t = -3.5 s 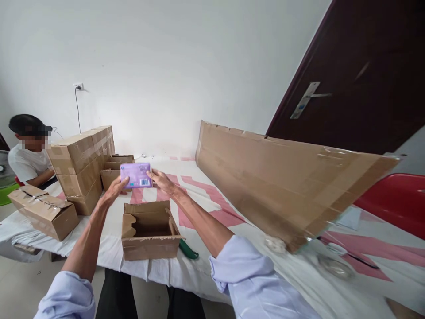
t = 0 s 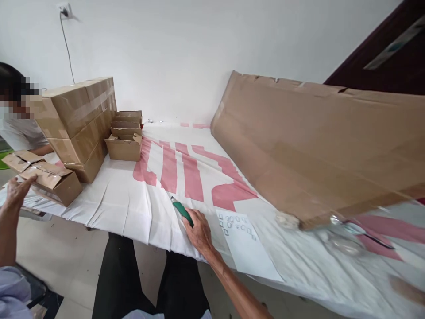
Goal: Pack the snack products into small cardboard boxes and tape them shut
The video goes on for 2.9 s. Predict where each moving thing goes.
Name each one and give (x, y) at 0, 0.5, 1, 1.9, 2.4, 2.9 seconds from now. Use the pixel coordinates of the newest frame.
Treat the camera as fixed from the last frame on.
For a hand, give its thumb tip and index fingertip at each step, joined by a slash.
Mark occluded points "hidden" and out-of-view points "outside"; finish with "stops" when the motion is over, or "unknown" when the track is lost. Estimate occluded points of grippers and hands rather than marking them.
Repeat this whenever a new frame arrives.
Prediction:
green utility knife: (182, 211) (184, 210) (184, 211) (189, 219) (192, 225) hidden
closed small cardboard box: (54, 184) hidden hidden (154, 206) (165, 205) (160, 209)
right hand: (185, 217)/(182, 208) (187, 216)/(183, 207) (186, 216)/(183, 208) (176, 207)/(176, 196) (206, 200)/(199, 196) (148, 205)/(145, 206)

